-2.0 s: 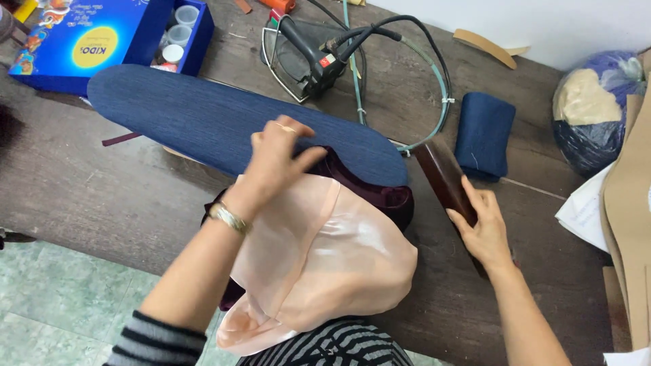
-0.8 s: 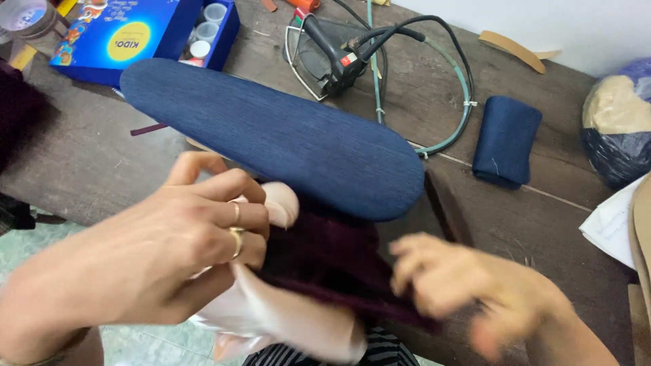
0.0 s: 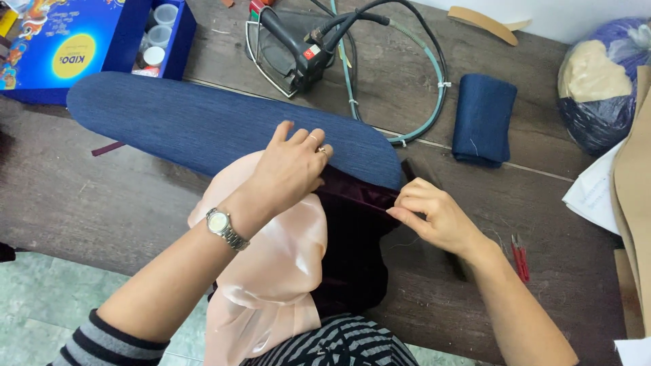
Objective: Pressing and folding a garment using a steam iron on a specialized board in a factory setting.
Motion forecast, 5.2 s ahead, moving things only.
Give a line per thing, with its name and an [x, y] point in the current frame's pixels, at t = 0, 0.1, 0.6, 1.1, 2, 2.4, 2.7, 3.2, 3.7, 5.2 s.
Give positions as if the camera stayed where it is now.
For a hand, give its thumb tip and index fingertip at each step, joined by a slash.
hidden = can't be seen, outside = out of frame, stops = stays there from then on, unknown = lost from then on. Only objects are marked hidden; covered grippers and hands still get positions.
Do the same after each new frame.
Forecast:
burgundy velvet and peach satin garment: [300, 254] [298, 255] [299, 257] [297, 260] [301, 235] [298, 230] [300, 231] [296, 213] [289, 192] [301, 231]
steam iron: [290, 51] [290, 51] [290, 51] [290, 51] [290, 51] [290, 51] [290, 51] [290, 51] [281, 45] [401, 157]
left hand: [317, 181]/[321, 155] [306, 182]/[318, 151] [302, 171]/[305, 166] [304, 181]/[308, 170] [331, 191]/[323, 185] [315, 161]/[319, 150] [308, 147]/[311, 137] [306, 139]/[305, 123] [306, 132]/[300, 124] [316, 128]/[299, 132]
right hand: [388, 209]/[404, 225] [388, 213]/[402, 226] [388, 224]/[395, 225] [394, 232]/[405, 242] [394, 207]/[390, 206] [369, 201]/[360, 180] [359, 217]/[345, 201] [336, 63]/[332, 53] [256, 24]/[270, 33] [375, 158]/[408, 153]

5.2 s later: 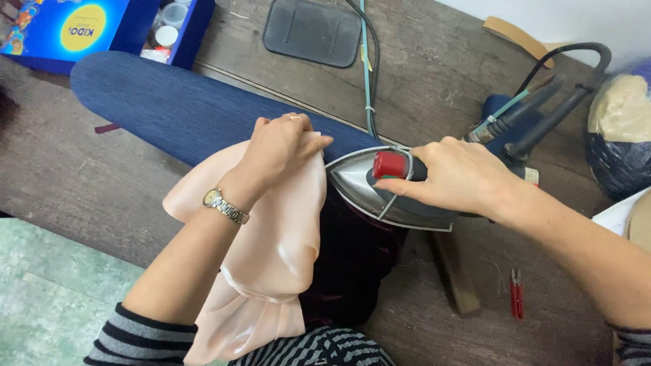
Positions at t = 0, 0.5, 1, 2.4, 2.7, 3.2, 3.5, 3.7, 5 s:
burgundy velvet and peach satin garment: [298, 244] [291, 244] [282, 242] [277, 252] [285, 254] [273, 260] [278, 253] [277, 263] [195, 360]
steam iron: [412, 188] [461, 211] [389, 89] [303, 52] stops
left hand: [328, 140]/[309, 140] [295, 132]/[286, 143] [291, 133]/[283, 144] [314, 216]/[301, 152] [234, 179]/[257, 165] [329, 263]/[345, 226] [245, 213]/[229, 170] [294, 248]/[304, 224] outside/[135, 365]
right hand: [384, 188]/[420, 186] [435, 227]/[470, 222] [367, 59]/[401, 81] [394, 191]/[394, 169] [400, 230]/[410, 199] [369, 254]/[363, 219] [352, 198]/[337, 187] [313, 189]/[284, 160] [372, 328]/[301, 281]

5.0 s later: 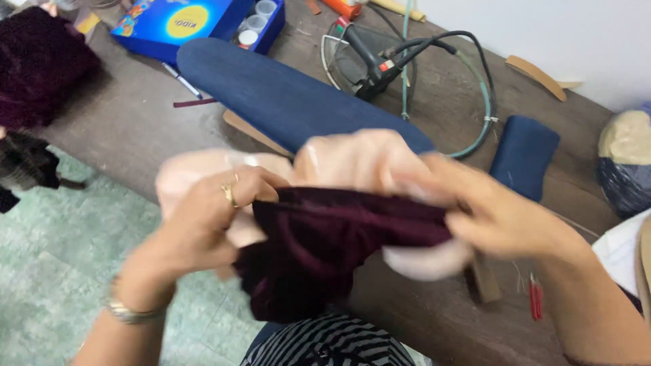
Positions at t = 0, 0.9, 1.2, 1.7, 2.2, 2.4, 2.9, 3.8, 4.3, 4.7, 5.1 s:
burgundy velvet and peach satin garment: [315, 224] [351, 228] [343, 225] [334, 242] [333, 221] [342, 236] [353, 210] [345, 205] [342, 202] [344, 191] [338, 192]
left hand: [278, 226]/[277, 215] [341, 216]/[342, 207] [334, 194]/[340, 186] [304, 201]/[308, 197] [305, 183]/[313, 182] [300, 154]/[306, 145] [354, 124]/[364, 116] [344, 163]/[342, 164] [354, 158]/[338, 161] [358, 155]/[342, 157] [357, 154]/[342, 157]
right hand: [453, 216]/[396, 180] [409, 233]/[403, 223] [404, 260]/[406, 243] [408, 286]/[399, 285] [397, 268]/[380, 280] [422, 255]/[427, 273] [443, 203]/[437, 191] [409, 196]/[410, 195] [407, 150]/[410, 153] [357, 50]/[367, 44] [359, 26]/[369, 46]

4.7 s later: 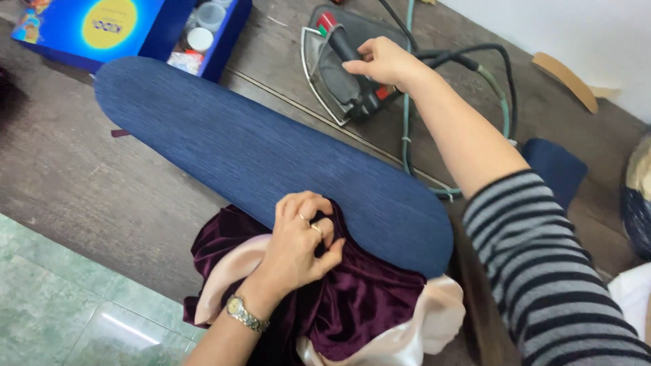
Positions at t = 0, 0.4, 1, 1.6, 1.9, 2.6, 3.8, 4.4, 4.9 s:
burgundy velvet and peach satin garment: [325, 300] [319, 298] [323, 308] [327, 306] [314, 301] [314, 304] [285, 288] [313, 308] [326, 354]
steam iron: [349, 73] [365, 77] [466, 231] [457, 237] [431, 229] [460, 239] [337, 61] [338, 82] [338, 82]
left hand: [345, 241]/[324, 245] [344, 239]/[324, 243] [331, 234]/[325, 239] [311, 231]/[294, 199] [302, 218]/[288, 224] [304, 204]/[285, 220] [295, 206]/[278, 218] [298, 212]/[282, 220] [249, 290]/[261, 280]
right hand: [346, 65]/[361, 50] [349, 39]/[363, 65] [470, 266]/[492, 239] [442, 280]/[491, 243] [400, 260]/[454, 230] [440, 281]/[472, 234] [320, 37]/[340, 36] [449, 307]/[454, 262] [475, 318]/[481, 331]

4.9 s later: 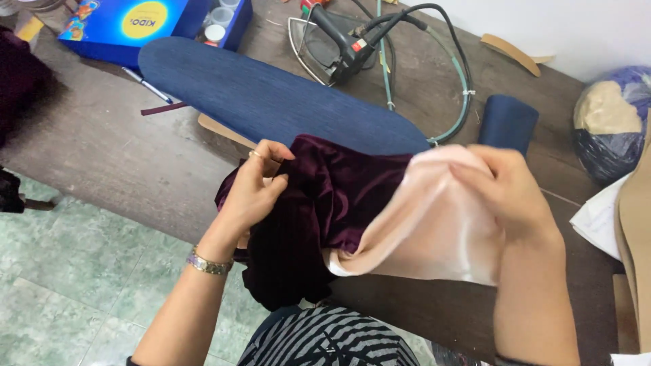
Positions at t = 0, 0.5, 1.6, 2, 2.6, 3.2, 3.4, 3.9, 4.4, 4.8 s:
burgundy velvet and peach satin garment: [346, 219] [312, 199] [321, 195] [316, 194] [276, 197] [255, 205] [256, 210] [222, 205] [290, 161] [298, 188]
left hand: [280, 178]/[290, 163] [217, 187]/[226, 166] [383, 223]/[362, 181] [357, 207]/[353, 201] [202, 174]/[205, 159] [114, 157]/[94, 169] [232, 185]/[217, 141] [108, 96]/[134, 120] outside [206, 41]/[233, 41]
right hand: [454, 166]/[461, 181] [387, 78]/[386, 51] [394, 151]/[401, 145] [397, 144]/[401, 146] [340, 212]/[327, 208] [297, 193]/[299, 194] [248, 165]/[288, 172] [279, 193]/[274, 185] [296, 216]/[287, 214] [317, 199]/[308, 192]

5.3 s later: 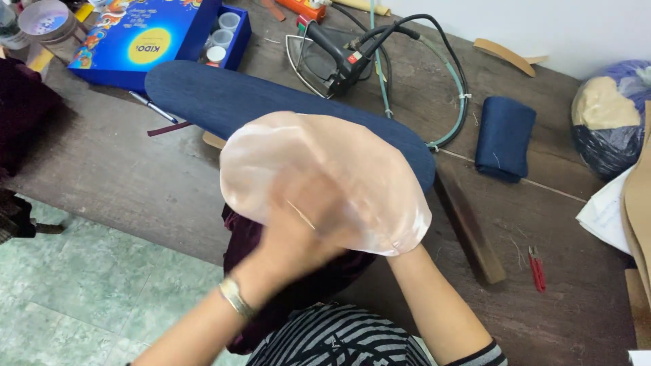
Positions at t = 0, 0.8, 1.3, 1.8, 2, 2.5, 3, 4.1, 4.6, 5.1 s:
burgundy velvet and peach satin garment: [315, 213] [301, 202] [308, 217] [311, 218] [306, 214] [320, 225] [374, 223] [339, 233] [333, 242] [345, 253]
left hand: [346, 222]/[335, 188] [170, 147]/[172, 152] [342, 236]/[332, 231] [349, 235]/[343, 234] [360, 235]/[359, 237] [338, 211]/[327, 193] [359, 174]/[358, 178] [341, 164]/[328, 166] [303, 183]/[300, 179] [335, 188]/[315, 180]
right hand: [352, 198]/[343, 184] [386, 192]/[374, 173] [373, 197]/[370, 178] [379, 197]/[374, 183] [364, 227]/[355, 232] [394, 250]/[429, 268] [579, 180]/[575, 204] [422, 228]/[433, 219] [413, 215]/[409, 210] [466, 273]/[465, 269]

